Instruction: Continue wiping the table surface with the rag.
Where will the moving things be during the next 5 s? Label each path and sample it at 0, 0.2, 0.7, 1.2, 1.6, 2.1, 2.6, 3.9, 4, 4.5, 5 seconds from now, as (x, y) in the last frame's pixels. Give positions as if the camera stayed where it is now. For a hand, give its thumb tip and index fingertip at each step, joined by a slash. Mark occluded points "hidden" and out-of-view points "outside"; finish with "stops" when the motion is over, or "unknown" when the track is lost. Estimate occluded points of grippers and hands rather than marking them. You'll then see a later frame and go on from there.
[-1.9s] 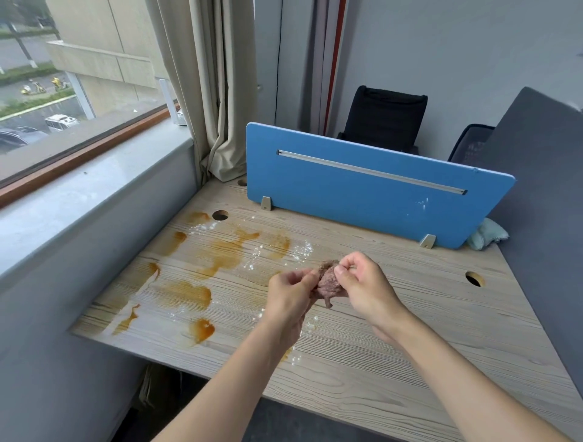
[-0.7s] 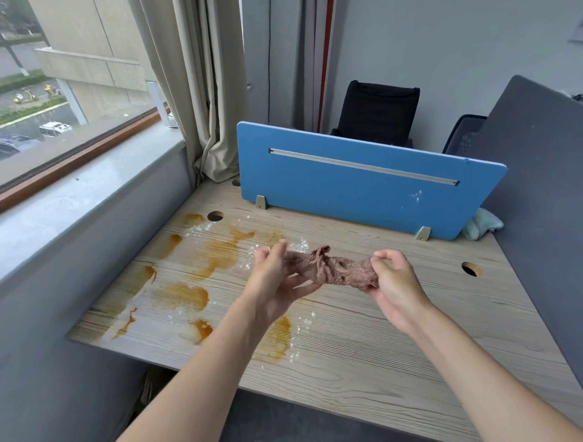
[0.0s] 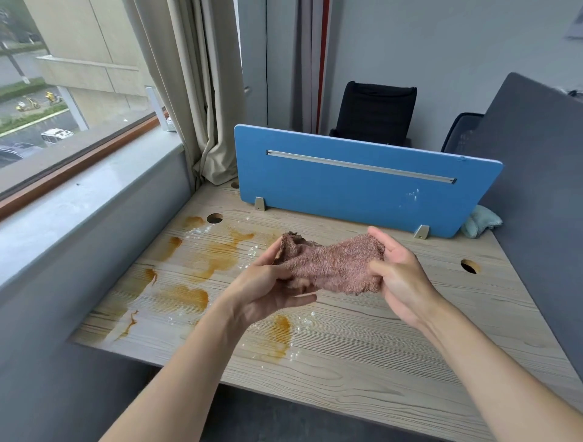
pinkish-brown rag: (331, 265) (324, 267) (322, 273) (324, 301) (309, 338) (296, 362) (281, 359) (289, 340) (289, 336) (296, 336) (294, 314)
left hand: (294, 279)/(299, 238) (287, 270)/(279, 231) (281, 270)/(282, 262) (304, 286)/(305, 293) (300, 332)/(303, 323) (291, 377)/(290, 343) (307, 378)/(295, 356) (314, 356)/(302, 337) (315, 354)/(302, 336) (321, 357)/(309, 334) (314, 330)/(307, 311)
right hand: (361, 276)/(361, 232) (366, 258)/(362, 244) (355, 273)/(353, 265) (349, 274)/(350, 268) (314, 334)/(320, 321) (338, 381)/(333, 340) (347, 397)/(334, 344) (352, 358)/(339, 310) stops

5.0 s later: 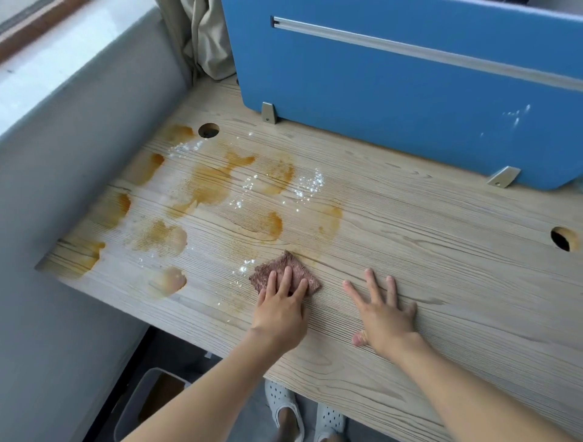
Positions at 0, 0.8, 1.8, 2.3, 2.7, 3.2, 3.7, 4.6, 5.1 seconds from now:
pinkish-brown rag: (285, 276) (294, 264) (300, 239) (308, 241) (312, 231) (313, 214) (321, 212) (335, 196) (335, 176)
left hand: (306, 302)/(303, 273) (319, 294)/(314, 266) (325, 268)/(320, 241) (324, 271)/(327, 245) (329, 258)/(330, 233) (336, 243)/(334, 219) (339, 238)/(339, 215) (356, 223)/(353, 201) (352, 200)/(353, 180)
right hand: (353, 339)/(346, 279) (355, 342)/(345, 279) (357, 301)/(358, 252) (368, 283)/(375, 236) (366, 285)/(371, 225) (363, 267)/(371, 216) (364, 267)/(370, 214) (365, 250)/(375, 207) (365, 236)/(375, 192)

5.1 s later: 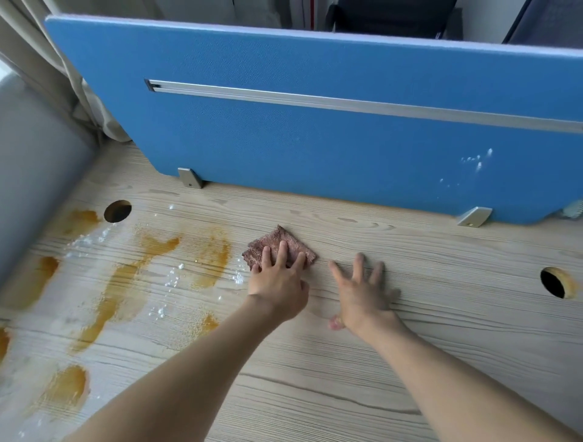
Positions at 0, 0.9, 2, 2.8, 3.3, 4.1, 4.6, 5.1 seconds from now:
pinkish-brown rag: (279, 250) (288, 222) (274, 214) (264, 240) (254, 242) (251, 263) (246, 280) (233, 276)
left hand: (304, 280)/(302, 249) (304, 251)/(308, 220) (288, 240)/(293, 210) (267, 271)/(283, 235) (260, 269)/(274, 234) (261, 297)/(270, 257) (252, 313)/(263, 273) (243, 307)/(251, 267)
right hand: (328, 324)/(331, 259) (327, 319)/(327, 256) (303, 312)/(308, 248) (304, 311)/(308, 248) (298, 333)/(294, 266) (300, 329)/(293, 267) (292, 353)/(289, 283) (292, 351)/(290, 282)

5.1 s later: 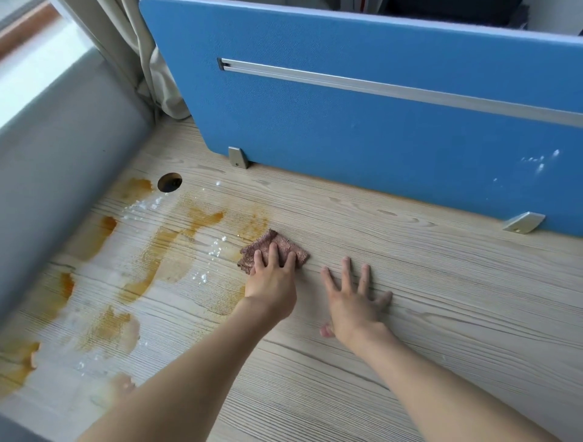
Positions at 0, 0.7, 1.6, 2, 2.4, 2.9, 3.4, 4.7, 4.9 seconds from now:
pinkish-brown rag: (272, 253) (278, 253) (284, 261) (275, 270) (260, 276) (250, 301) (239, 322) (216, 356) (221, 379)
left hand: (280, 282)/(289, 247) (283, 285)/(298, 249) (289, 294)/(303, 257) (277, 302)/(294, 264) (267, 307)/(280, 269) (265, 337)/(271, 293) (247, 358)/(259, 309) (242, 391)/(236, 344) (237, 426)/(237, 365)
right hand: (322, 331)/(325, 266) (315, 344)/(317, 275) (317, 343)/(318, 273) (316, 342)/(318, 274) (310, 356)/(305, 293) (292, 389)/(294, 312) (294, 384)/(291, 314) outside/(270, 367) outside/(267, 369)

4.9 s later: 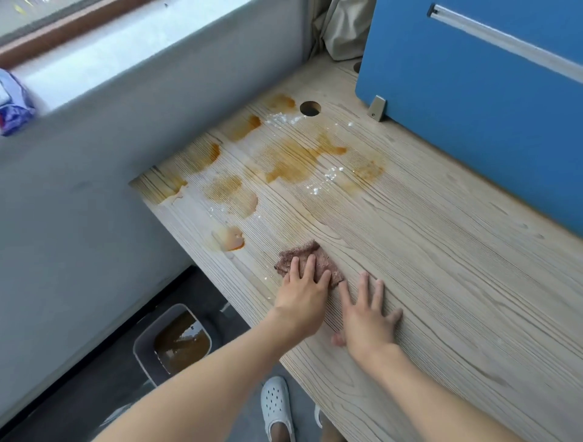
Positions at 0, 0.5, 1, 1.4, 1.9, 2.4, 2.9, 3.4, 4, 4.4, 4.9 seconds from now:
pinkish-brown rag: (309, 264) (300, 257) (288, 268) (280, 279) (260, 275) (251, 292) (260, 299) (235, 279) (243, 277) (245, 268) (258, 276)
left hand: (310, 300)/(323, 262) (305, 292)/(317, 254) (298, 306)/(304, 262) (288, 315)/(297, 276) (268, 306)/(278, 271) (265, 329)/(274, 293) (253, 284)/(247, 273) (246, 302)/(244, 295) (251, 286)/(255, 267) (251, 281)/(254, 250) (264, 294)/(267, 258)
right hand: (333, 335)/(343, 277) (333, 335)/(342, 276) (335, 335)/(343, 276) (335, 334)/(344, 275) (309, 347)/(324, 285) (310, 348)/(324, 285) (309, 350)/(323, 282) (310, 351)/(323, 282) (308, 351)/(322, 282) (311, 327)/(322, 260) (311, 326)/(321, 261)

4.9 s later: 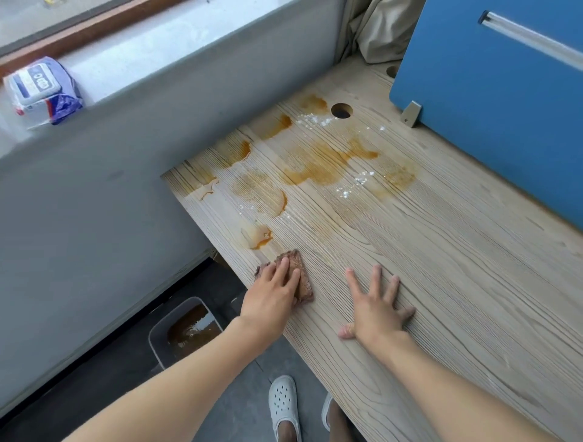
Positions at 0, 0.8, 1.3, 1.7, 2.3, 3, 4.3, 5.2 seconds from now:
pinkish-brown rag: (286, 276) (293, 292) (279, 263) (284, 259) (300, 258) (313, 253) (328, 224) (342, 228)
left hand: (291, 294)/(297, 259) (301, 309)/(299, 277) (286, 284)/(285, 246) (288, 282)/(297, 244) (296, 286)/(315, 242) (312, 282)/(325, 239) (323, 250)/(340, 211) (340, 239)/(362, 220)
right hand: (337, 330)/(350, 265) (337, 330)/(350, 267) (337, 330)/(350, 267) (338, 330)/(351, 264) (338, 329)/(348, 264) (358, 303)/(371, 246) (353, 288)/(376, 233) (357, 290)/(377, 231)

